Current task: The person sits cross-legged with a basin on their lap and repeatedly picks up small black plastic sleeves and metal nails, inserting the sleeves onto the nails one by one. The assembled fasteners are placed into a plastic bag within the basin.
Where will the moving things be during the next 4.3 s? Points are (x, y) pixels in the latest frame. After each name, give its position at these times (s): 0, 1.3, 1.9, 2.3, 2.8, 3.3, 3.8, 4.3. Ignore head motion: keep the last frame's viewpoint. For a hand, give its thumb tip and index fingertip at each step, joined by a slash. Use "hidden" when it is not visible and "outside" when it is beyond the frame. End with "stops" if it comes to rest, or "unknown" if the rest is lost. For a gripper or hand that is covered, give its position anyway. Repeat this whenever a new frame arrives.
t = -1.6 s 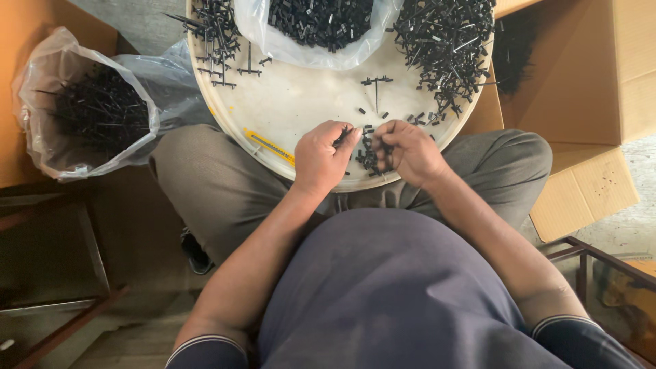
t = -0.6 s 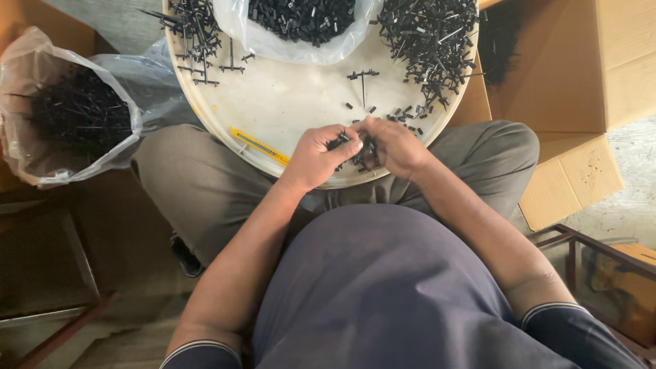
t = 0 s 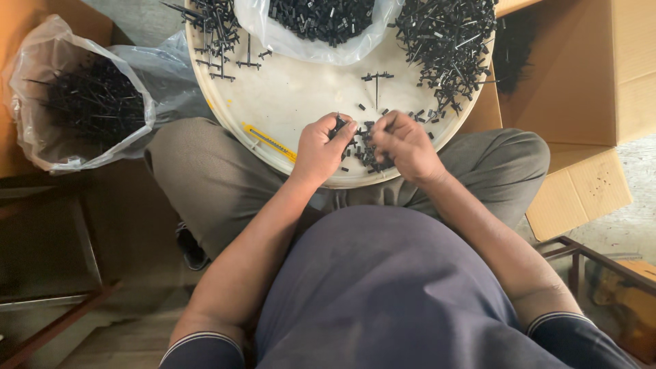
black plastic sprue with sleeves: (339, 127) (356, 137) (326, 117) (214, 66) hidden hidden hidden hidden
black plastic sprue with sleeves: (376, 81) (376, 81) (376, 81) (383, 85) (398, 121) (357, 158) (357, 166) (371, 152)
left hand: (354, 125)/(354, 127) (363, 135)/(356, 134) (319, 105)/(324, 104) (231, 53)/(231, 57) (243, 35)/(186, 5) (364, 169)/(357, 145) (366, 163)/(361, 161) (375, 147)/(369, 142)
right hand: (376, 135)/(377, 129) (366, 140)/(373, 141) (403, 110)/(401, 105) (391, 88)/(399, 78) (398, 119)/(399, 125) (364, 155)/(363, 159) (362, 161)/(364, 160) (377, 139)/(370, 144)

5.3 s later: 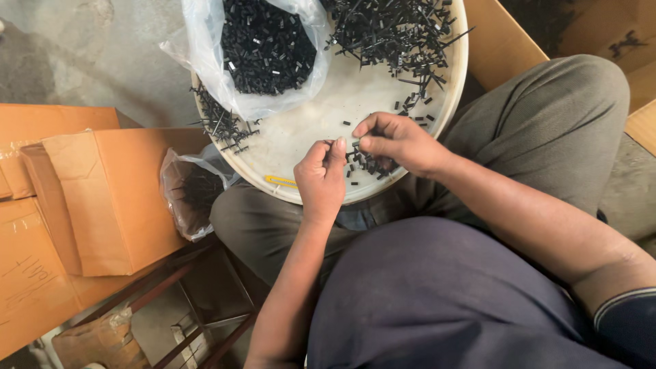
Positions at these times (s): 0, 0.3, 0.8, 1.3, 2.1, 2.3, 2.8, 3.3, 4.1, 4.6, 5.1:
black plastic sprue with sleeves: (338, 150) (361, 152) (357, 152) hidden hidden hidden hidden hidden hidden hidden hidden
left hand: (342, 141)/(342, 153) (364, 154)/(356, 157) (352, 146)/(342, 154) (224, 123)/(224, 134) (232, 104)/(196, 74) (236, 107)/(178, 72) (251, 123)/(197, 89) (254, 121)/(216, 111) (337, 139)/(316, 110) (327, 137)/(319, 121) (336, 141)/(333, 145)
right hand: (365, 141)/(362, 139) (363, 129)/(370, 143) (356, 153)/(368, 157) (381, 117)/(386, 123) (382, 129)/(385, 133) (382, 129)/(385, 135) (375, 136)/(373, 135) (405, 98)/(408, 83) (399, 109)/(395, 88) (391, 113)/(386, 109) (356, 163)/(341, 162)

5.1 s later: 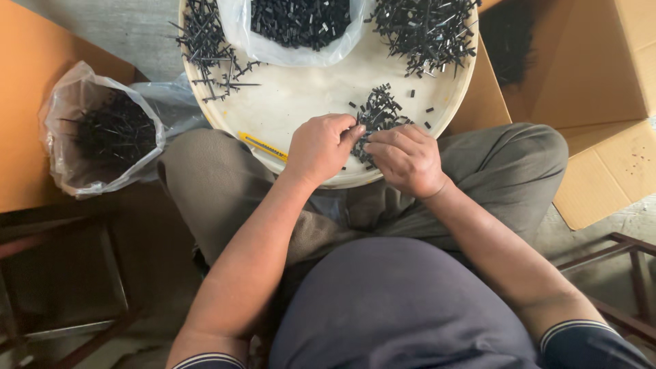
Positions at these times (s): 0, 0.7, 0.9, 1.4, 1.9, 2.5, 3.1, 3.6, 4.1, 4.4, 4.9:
black plastic sprue with sleeves: (366, 134) (374, 140) (379, 149) (352, 147) (351, 136) (364, 141) (363, 143) (329, 118) hidden hidden hidden
left hand: (363, 127)/(353, 131) (376, 144)/(370, 140) (378, 154)/(370, 151) (351, 136)/(344, 146) (358, 128)/(348, 140) (368, 135)/(357, 138) (366, 140)/(347, 150) (331, 98)/(327, 121) (329, 98)/(321, 107) (323, 95)/(317, 126) (349, 119)/(340, 88)
right hand: (376, 154)/(371, 146) (378, 136)/(383, 137) (392, 122)/(386, 133) (359, 155)/(369, 153) (377, 143)/(372, 134) (383, 139)/(375, 141) (360, 154)/(365, 156) (376, 147)/(382, 144) (395, 118)/(406, 113) (386, 116)/(397, 113) (395, 111)/(397, 119)

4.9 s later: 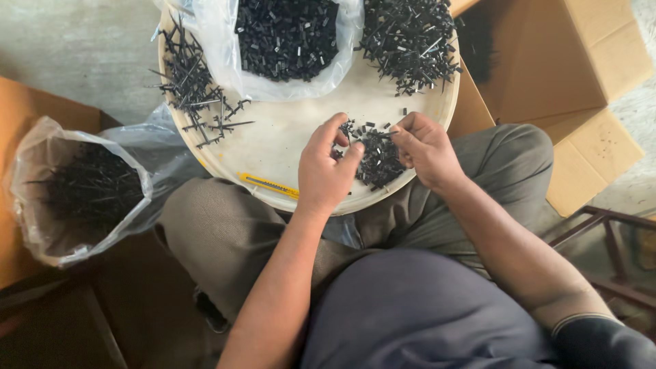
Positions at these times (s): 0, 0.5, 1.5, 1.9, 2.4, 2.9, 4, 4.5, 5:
black plastic sprue with sleeves: (379, 134) (364, 140) (333, 141) (345, 140) (365, 143) (361, 149) hidden hidden hidden
left hand: (359, 146)/(346, 116) (370, 142)/(366, 139) (337, 128)/(334, 152) (355, 130)/(343, 144) (375, 146)/(361, 152) (361, 145)/(351, 153) (310, 118)/(314, 143) (341, 125)/(343, 123) (334, 124)/(338, 139)
right hand: (396, 129)/(398, 136) (379, 143)/(389, 148) (374, 154)/(384, 152) (382, 142)/(375, 136) (370, 129)/(370, 142) (357, 159)/(363, 162) (362, 137)/(369, 141) (373, 126)/(373, 137) (371, 138)/(375, 135)

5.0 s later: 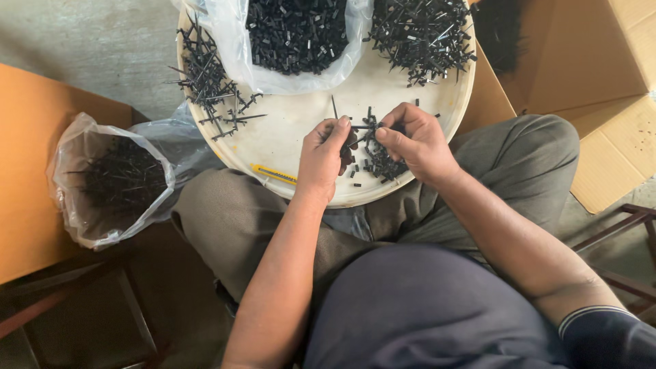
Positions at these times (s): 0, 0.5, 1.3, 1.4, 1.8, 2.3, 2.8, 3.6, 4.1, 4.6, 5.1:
black plastic sprue with sleeves: (365, 127) (362, 126) (371, 128) (367, 131) (365, 132) (349, 139) (352, 135) (358, 141) (344, 141) (336, 140) hidden
left hand: (345, 118)/(349, 134) (339, 119)/(344, 137) (371, 131)/(363, 130) (370, 131)/(363, 130) (363, 127)/(356, 128) (337, 120)/(335, 143) (358, 123)/(344, 139) (353, 126)/(342, 140) (321, 118)/(325, 133) (340, 117)/(330, 138) (369, 132)/(364, 130)
right hand: (382, 132)/(386, 129) (384, 126)/(388, 128) (380, 118)/(383, 131) (385, 112)/(385, 128) (371, 136)/(376, 142) (371, 147)/(380, 144) (375, 133)/(373, 132) (361, 155)/(368, 155) (390, 149)/(394, 146) (370, 131)/(375, 121) (372, 127)/(379, 132)

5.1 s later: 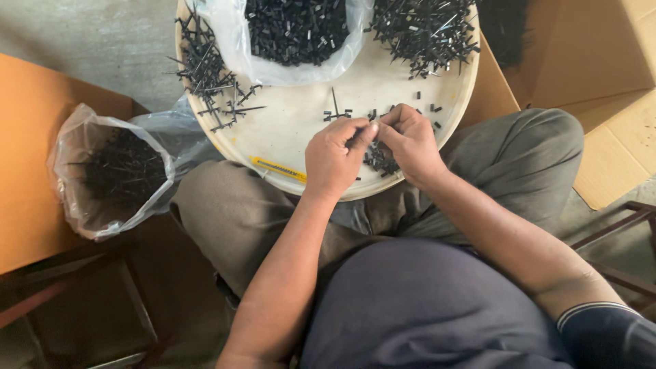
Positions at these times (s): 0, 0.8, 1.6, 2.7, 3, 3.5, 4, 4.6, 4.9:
black plastic sprue with sleeves: (373, 126) (374, 130) (348, 135) (357, 129) (374, 132) (365, 136) (322, 125) (315, 125) (312, 128)
black plastic sprue with sleeves: (336, 111) (336, 111) (336, 111) (336, 111) (336, 111) (336, 111) (336, 111) (340, 120) (350, 127)
left hand: (373, 128)/(367, 126) (375, 137)/(372, 133) (350, 117)/(348, 137) (369, 126)/(363, 132) (380, 137)/(372, 135) (369, 131)/(359, 132) (312, 112)/(316, 109) (315, 111)/(321, 106) (329, 114)/(330, 117)
right hand: (375, 124)/(382, 128) (380, 124)/(388, 131) (380, 139)/(385, 142) (380, 131)/(377, 131) (380, 123)/(386, 135) (373, 136)/(372, 144) (406, 118)/(402, 118) (353, 120)/(359, 120) (361, 136)/(368, 129)

